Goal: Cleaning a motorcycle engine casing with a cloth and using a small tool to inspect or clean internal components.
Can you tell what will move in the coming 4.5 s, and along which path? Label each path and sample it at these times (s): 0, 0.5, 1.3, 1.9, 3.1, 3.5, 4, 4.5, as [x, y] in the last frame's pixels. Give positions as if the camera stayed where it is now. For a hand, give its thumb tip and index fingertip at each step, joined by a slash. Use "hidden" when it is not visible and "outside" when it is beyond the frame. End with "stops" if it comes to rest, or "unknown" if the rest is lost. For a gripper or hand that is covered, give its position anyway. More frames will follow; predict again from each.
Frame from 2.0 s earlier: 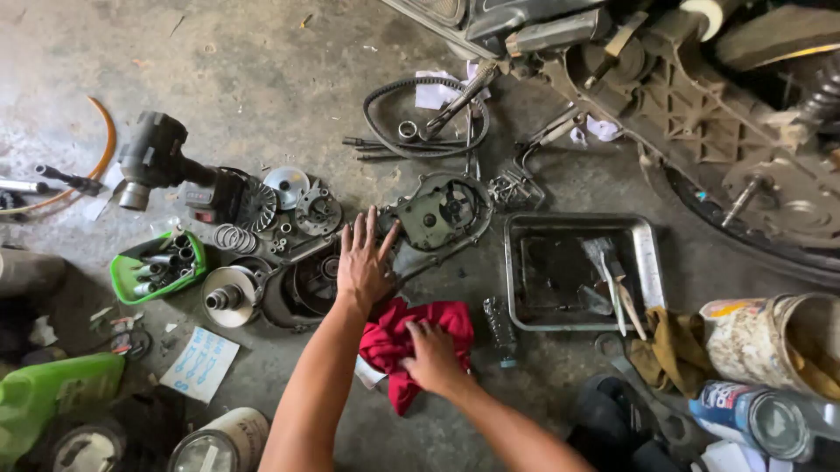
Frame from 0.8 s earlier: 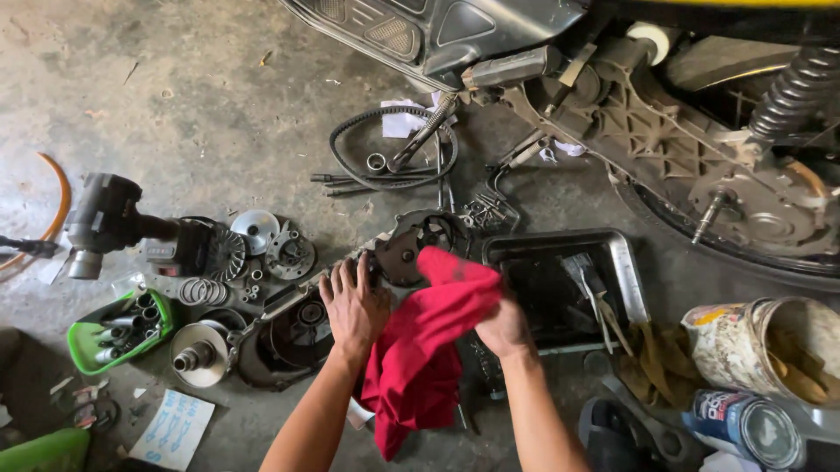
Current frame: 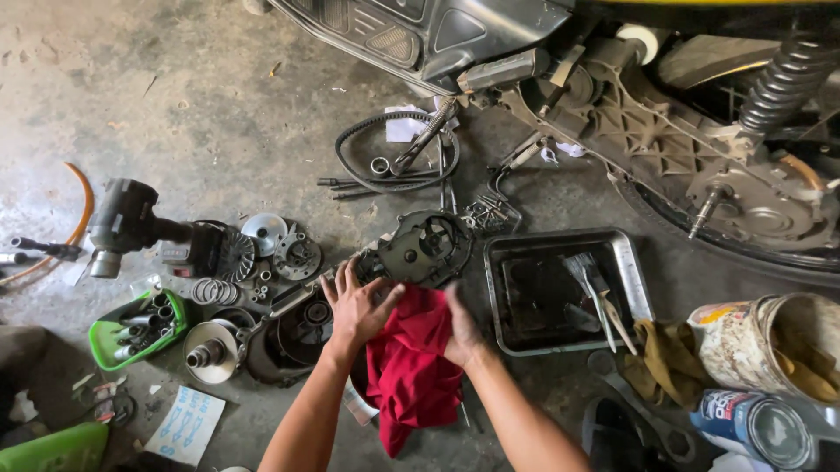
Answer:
red cloth: [416, 361] [440, 349] [429, 360] stops
left hand: [403, 287]/[391, 284] [401, 284]/[364, 245] [410, 296]/[374, 253] [402, 316]/[376, 249] [403, 312]/[376, 251] [402, 304]/[376, 251] stops
right hand: [448, 278]/[413, 288] [508, 249]/[539, 257] [432, 264]/[434, 242] [439, 278]/[453, 257] [438, 260]/[451, 252] [448, 257]/[455, 239] [462, 260]/[462, 256] [453, 262]/[457, 254]

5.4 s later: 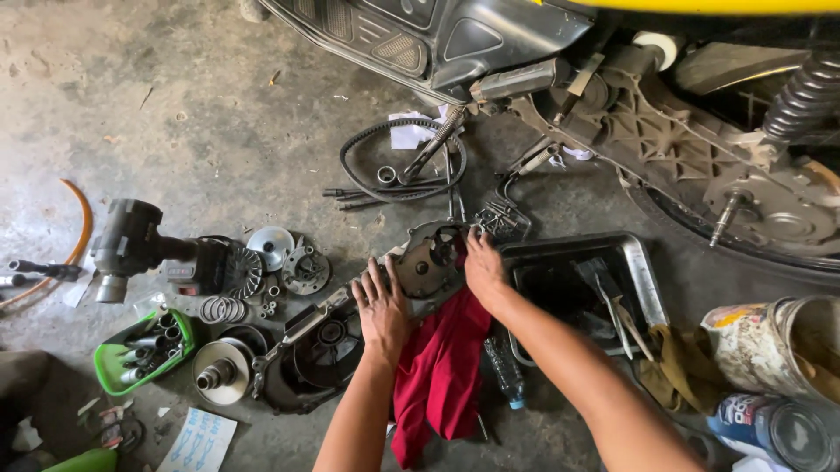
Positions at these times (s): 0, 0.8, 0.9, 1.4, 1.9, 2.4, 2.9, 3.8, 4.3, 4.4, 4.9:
left hand: [409, 310]/[386, 260] [405, 306]/[386, 262] [408, 314]/[385, 262] [412, 316]/[388, 263] [416, 322]/[389, 264] [416, 324]/[389, 266] [416, 325]/[390, 267] [418, 326]/[391, 265] [413, 312]/[397, 264] [405, 306]/[397, 264] [436, 319]/[401, 259]
right hand: [469, 268]/[476, 255] [447, 293]/[458, 289] [455, 284]/[462, 283] [440, 300]/[445, 293] [441, 311]/[445, 302] [458, 294]/[467, 282] [471, 284]/[474, 276] [474, 268]/[470, 254] [468, 283]/[472, 274] [463, 286]/[468, 272] [460, 280]/[462, 274]

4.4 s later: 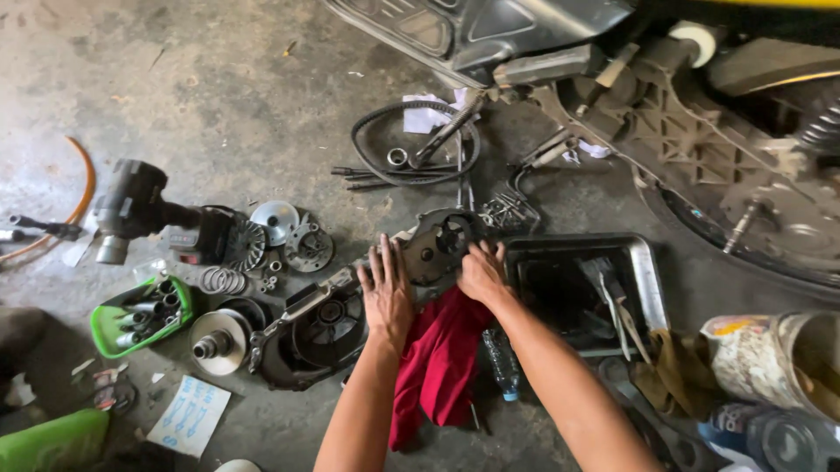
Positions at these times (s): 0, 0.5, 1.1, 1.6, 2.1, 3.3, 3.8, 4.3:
red cloth: [438, 357] [436, 356] [437, 352] [438, 354] [442, 346] [438, 344] [444, 319] [441, 332]
left hand: [403, 286]/[397, 244] [433, 300]/[401, 238] [430, 304]/[408, 244] [426, 307]/[407, 245] [426, 302]/[414, 242] [395, 297]/[403, 242] [389, 291]/[398, 238] [388, 283]/[398, 244]
right hand: [462, 271]/[468, 258] [460, 264]/[462, 258] [464, 251]/[462, 257] [464, 251]/[464, 255] [463, 253]/[466, 238] [460, 245]/[458, 242] [477, 215]/[478, 216] [456, 243]/[461, 242]

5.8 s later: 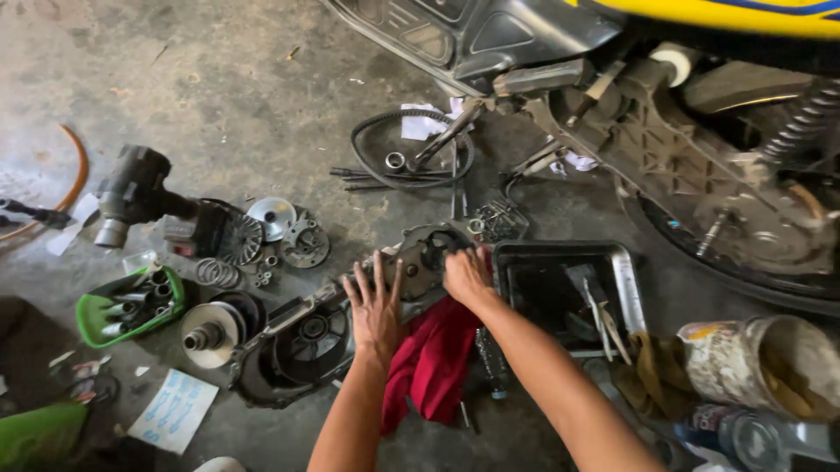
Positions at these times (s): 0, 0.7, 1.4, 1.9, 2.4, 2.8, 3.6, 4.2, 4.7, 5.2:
red cloth: [433, 354] [525, 326] stops
metal engine casing cover: [354, 315] [377, 341] [473, 279] stops
mustard-brown rag: [652, 374] [652, 374] [652, 374] [652, 374] [652, 374] [652, 374] [652, 374] [652, 374] [663, 380] [659, 403]
wooden-handled paintbrush: [600, 308] [600, 308] [600, 308] [600, 308] [600, 308] [590, 308] [608, 350] [605, 339] [623, 346] [623, 346]
thin white-handled brush: [598, 324] [598, 324] [598, 324] [598, 324] [598, 324] [591, 329] [578, 339] [582, 335] [571, 359] [576, 363]
left hand: [399, 308]/[401, 262] [465, 283]/[438, 245] [686, 338]/[698, 315] [717, 361]/[730, 341] [604, 354]/[608, 324] [612, 343]/[601, 329] [567, 324]/[557, 320] [594, 330]/[573, 333] [573, 330]/[554, 331] [597, 333]/[583, 335]
right hand: [450, 265]/[450, 261] [600, 280]/[608, 267] [740, 347]/[737, 340] [733, 430]/[736, 416] [627, 408]/[629, 396] [587, 359]/[596, 345] [606, 384]/[601, 384] [586, 373]/[588, 368] [615, 383]/[632, 378] [704, 433]/[690, 412]

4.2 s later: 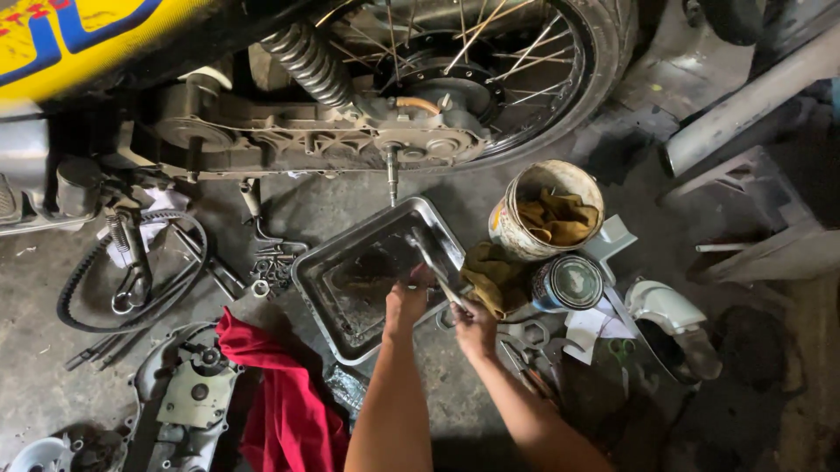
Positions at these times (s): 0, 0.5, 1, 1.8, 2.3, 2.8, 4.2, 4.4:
mustard-brown rag: [493, 277] [496, 273] [513, 289] [484, 277] [469, 264] [458, 265] [481, 308] [481, 308]
thin white-handled brush: [417, 287] [431, 309] [426, 318] [425, 321] [423, 316] stops
left hand: [424, 273]/[419, 283] [414, 283]/[408, 293] [423, 278]/[424, 281] [421, 271]/[420, 277] [410, 280]/[407, 285] [398, 284]/[395, 291] stops
right hand: [454, 307]/[454, 299] [469, 305]/[475, 292] [559, 283]/[541, 273] [501, 289]/[491, 262] [496, 333]/[497, 309] [482, 308]/[485, 308] [538, 272]/[541, 253] [520, 266]/[537, 245]

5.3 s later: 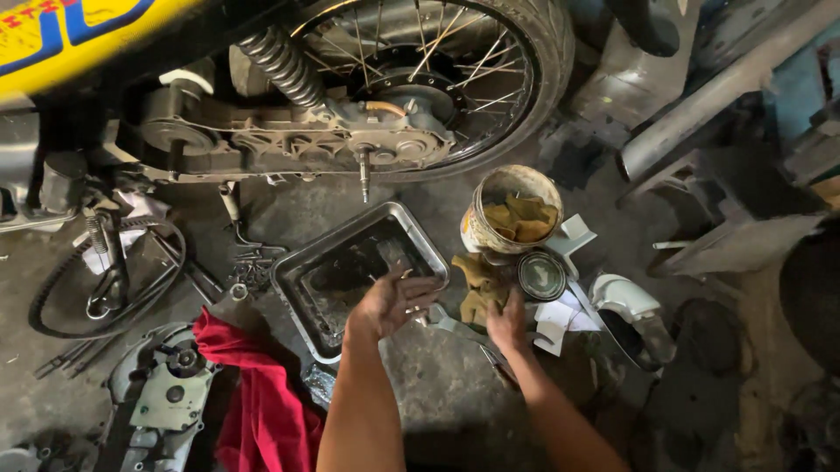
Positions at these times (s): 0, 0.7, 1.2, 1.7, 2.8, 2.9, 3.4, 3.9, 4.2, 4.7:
red cloth: [262, 397] [262, 397] [262, 397] [262, 397] [262, 397] [262, 397] [288, 408] [257, 419] [272, 397] [242, 415]
metal engine casing cover: [157, 417] [157, 417] [157, 417] [157, 417] outside outside outside outside outside outside
mustard-brown rag: [480, 288] [448, 258] [449, 249] [445, 262] [483, 259] stops
left hand: [402, 268]/[437, 279] [427, 232]/[421, 242] [432, 239]/[441, 253] [432, 270]/[433, 244] [178, 371]/[152, 384] [155, 397]/[122, 409] [144, 444]/[63, 448] [195, 442]/[102, 412] [191, 442]/[96, 412] [218, 432]/[137, 401]
right hand: [490, 303]/[507, 286] [443, 274]/[460, 249] [445, 253]/[449, 235] [459, 246]/[460, 253] [371, 253]/[374, 245] [325, 265]/[326, 255] [227, 318]/[224, 309] [209, 322]/[204, 312] [237, 278]/[244, 266] [199, 302]/[177, 294]

